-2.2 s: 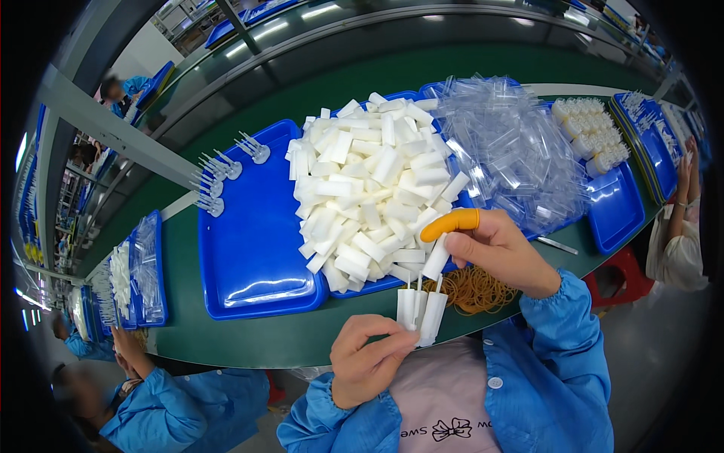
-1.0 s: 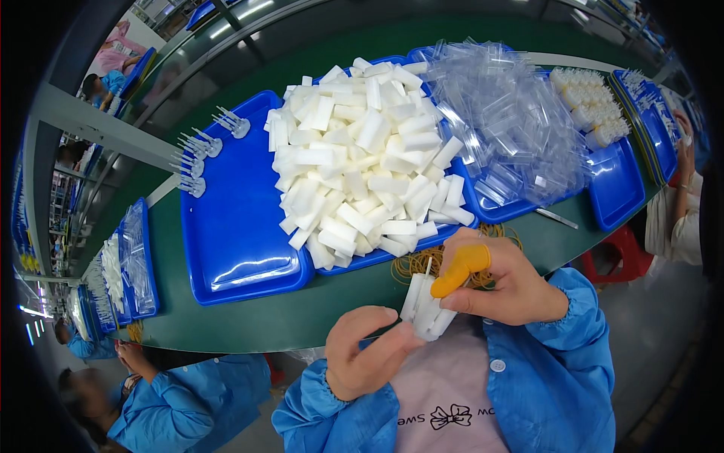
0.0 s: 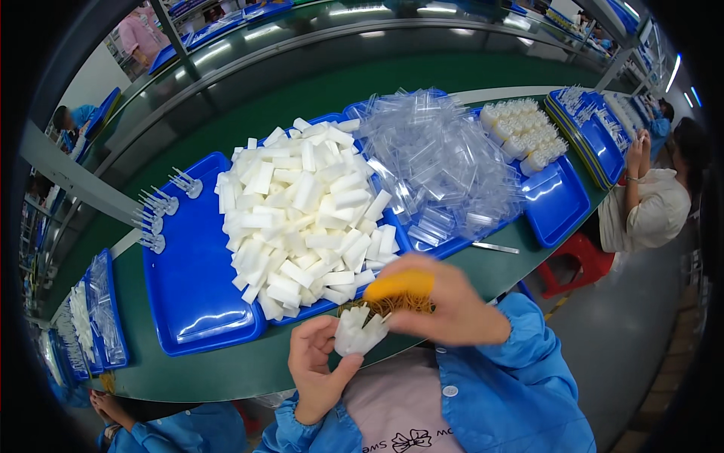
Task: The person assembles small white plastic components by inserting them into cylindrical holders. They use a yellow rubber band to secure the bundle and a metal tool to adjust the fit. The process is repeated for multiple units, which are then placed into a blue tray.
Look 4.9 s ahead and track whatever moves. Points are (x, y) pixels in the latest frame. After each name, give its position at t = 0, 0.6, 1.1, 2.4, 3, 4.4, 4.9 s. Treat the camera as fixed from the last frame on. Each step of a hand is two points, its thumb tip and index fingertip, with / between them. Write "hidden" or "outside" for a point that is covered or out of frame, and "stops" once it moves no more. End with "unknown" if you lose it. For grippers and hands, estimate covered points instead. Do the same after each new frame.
pronged plastic holder with white inserts: (359, 332) (363, 335) (379, 335) (369, 324) (385, 335) (360, 318) (378, 327)
clear plastic sleeve: hidden (428, 231) (414, 300) (405, 308) (399, 330) hidden hidden
clear plastic sleeve: hidden hidden hidden hidden hidden (437, 233) (419, 278)
left hand: (366, 357)/(327, 316) (359, 360)/(337, 315) (379, 367)/(360, 326) (361, 353)/(347, 309) (381, 366)/(360, 334) (353, 349)/(330, 321) (375, 357)/(349, 325)
right hand: (391, 316)/(385, 295) (427, 246)/(427, 229) (420, 310)/(426, 269) (416, 302)/(415, 278) (413, 335)/(417, 312) (433, 252)/(433, 231) (434, 276)/(429, 238)

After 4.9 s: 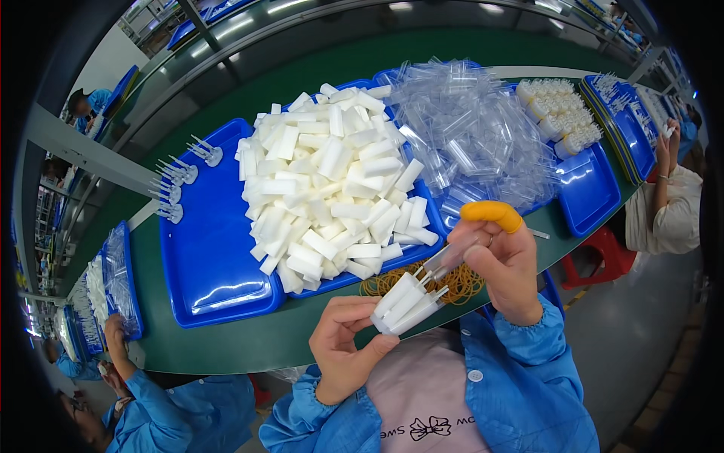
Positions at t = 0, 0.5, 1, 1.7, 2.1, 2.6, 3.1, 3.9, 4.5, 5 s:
pronged plastic holder with white inserts: (403, 306) (408, 305) (407, 302) (410, 307) (398, 288) (396, 297) (405, 321) (390, 301) (403, 301) (409, 302)
clear plastic sleeve: (450, 256) (446, 271) (443, 283) (434, 301) (437, 269) (435, 296) (423, 332) hidden hidden hidden
left hand: (397, 337)/(372, 301) (409, 336)/(393, 302) (405, 332)/(399, 300) (409, 336)/(389, 301) (389, 321)/(371, 281) (383, 328)/(364, 293) (389, 347)/(369, 315) (372, 328)/(356, 297) (393, 335)/(372, 300) (407, 333)/(394, 294)
right hand: (466, 255)/(464, 213) (455, 273)/(455, 247) (446, 255)/(465, 260) (435, 280)/(458, 269) (440, 276)/(430, 243) (459, 301)/(461, 275) (451, 328)/(460, 309) (456, 220)/(457, 209) (470, 263)/(466, 225) (458, 276)/(454, 237)

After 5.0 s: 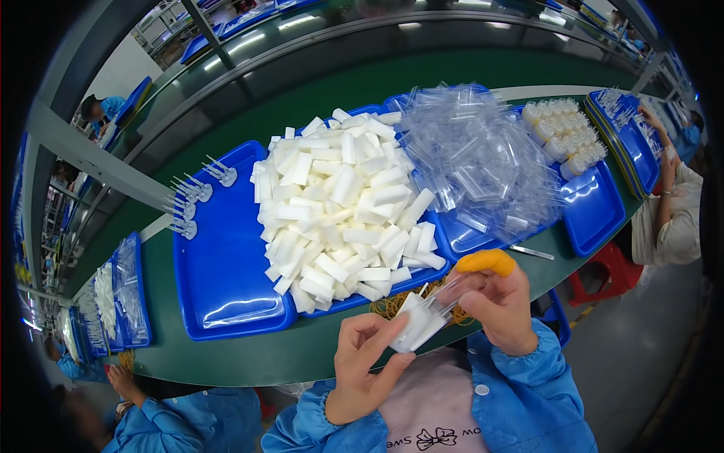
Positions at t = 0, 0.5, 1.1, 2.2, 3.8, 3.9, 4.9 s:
pronged plastic holder with white inserts: (415, 324) (406, 311) (419, 338) (401, 319) (411, 323) (409, 319) (402, 323)
clear plastic sleeve: (450, 291) (446, 302) (429, 347) hidden hidden hidden hidden
clear plastic sleeve: hidden hidden hidden (463, 268) (440, 309) (436, 311) (410, 331)
left hand: (413, 353)/(401, 316) (399, 342)/(380, 309) (408, 366)/(391, 336) (393, 352)/(367, 326) (408, 351)/(391, 322) (407, 348)/(387, 319) (386, 351)/(370, 316)
right hand: (462, 300)/(458, 262) (466, 300)/(463, 273) (447, 343)/(448, 328) (485, 266)/(475, 254) (450, 304)/(449, 280) (451, 305)/(450, 277) (432, 331)/(431, 312)

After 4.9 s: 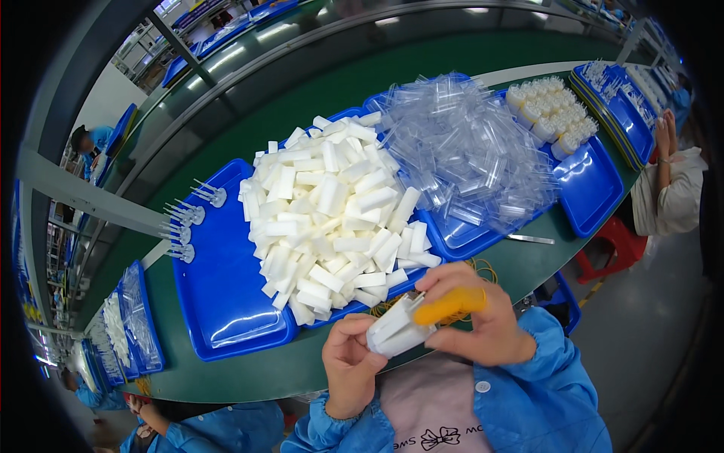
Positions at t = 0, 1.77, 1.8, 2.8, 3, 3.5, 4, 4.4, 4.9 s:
pronged plastic holder with white inserts: (399, 327) (414, 323) (415, 324) (426, 346) (426, 347) (377, 358) (313, 370) (344, 372) (341, 368)
left hand: (387, 356)/(368, 322) (411, 355)/(399, 322) (411, 357)/(400, 324) (417, 353)/(443, 329) (417, 352)/(443, 329) (367, 365)/(396, 322) (342, 373)/(322, 336) (379, 374)/(357, 342) (426, 376)/(418, 348)
right hand: (430, 334)/(426, 315) (458, 307)/(454, 281) (459, 308)/(455, 282) (436, 390)/(409, 310) (429, 384)/(408, 313) (415, 368)/(390, 320) (395, 319)/(396, 308) (395, 321)/(396, 313) (386, 371)/(382, 364)

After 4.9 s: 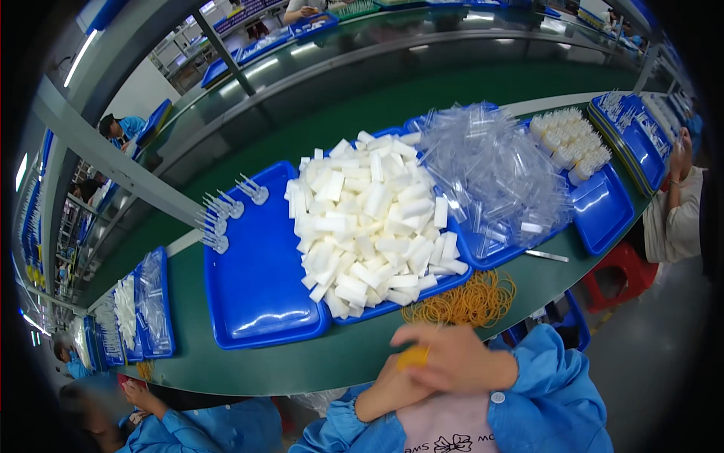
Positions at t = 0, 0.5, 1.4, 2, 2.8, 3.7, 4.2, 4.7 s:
pronged plastic holder with white inserts: (368, 363) (368, 357) (372, 350) (390, 347) (441, 355) (433, 356) (433, 361) (428, 362)
yellow rubber band: hidden (411, 365) (371, 348) (391, 349) (429, 366) (419, 363) (432, 373) (425, 374)
metal tweezers: (546, 255) (546, 255) (536, 255) (512, 304) (525, 302) (507, 301) (472, 300) (500, 295)
left hand: (445, 379)/(439, 352) (370, 360)/(368, 337) (331, 334)/(381, 316) (370, 345)/(394, 316) (452, 372)/(445, 326) (442, 371)/(444, 331) (423, 363)/(449, 340) (417, 356)/(441, 336)
right hand: (412, 366)/(409, 360) (464, 399)/(438, 391) (542, 266)/(547, 258) (520, 322)/(519, 297) (504, 311)/(489, 322) (490, 308)/(475, 326) (465, 302)/(457, 328) (485, 304)/(474, 321)

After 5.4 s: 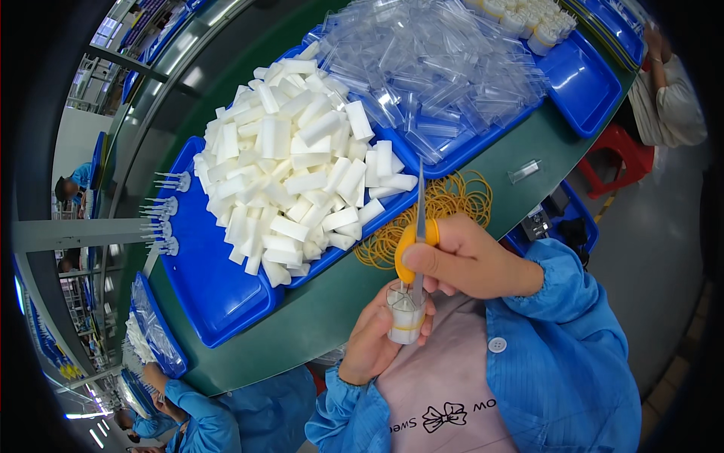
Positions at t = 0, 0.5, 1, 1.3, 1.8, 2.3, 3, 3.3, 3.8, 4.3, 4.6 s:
metal tweezers: (420, 230) (428, 222) (457, 231) (443, 222) (427, 234) (463, 224) (433, 219) (466, 244) (441, 219) (430, 236) (459, 232)
left hand: (380, 307)/(420, 283) (377, 297)/(425, 284) (388, 289)/(430, 296) (388, 288)/(432, 285) (378, 295)/(426, 291) (378, 281)/(437, 281) (370, 288)/(430, 280) (362, 289)/(429, 292) (369, 287)/(433, 294) (383, 287)/(447, 304) (381, 277)/(438, 293)
right hand: (408, 255)/(407, 276) (411, 234)/(406, 261) (429, 253)/(418, 269) (429, 236)/(426, 264) (415, 251)/(415, 279) (440, 240)/(434, 263) (422, 225)/(423, 256) (438, 278)/(425, 281) (430, 224)/(420, 259) (414, 252)/(413, 283) (433, 264)/(423, 276)

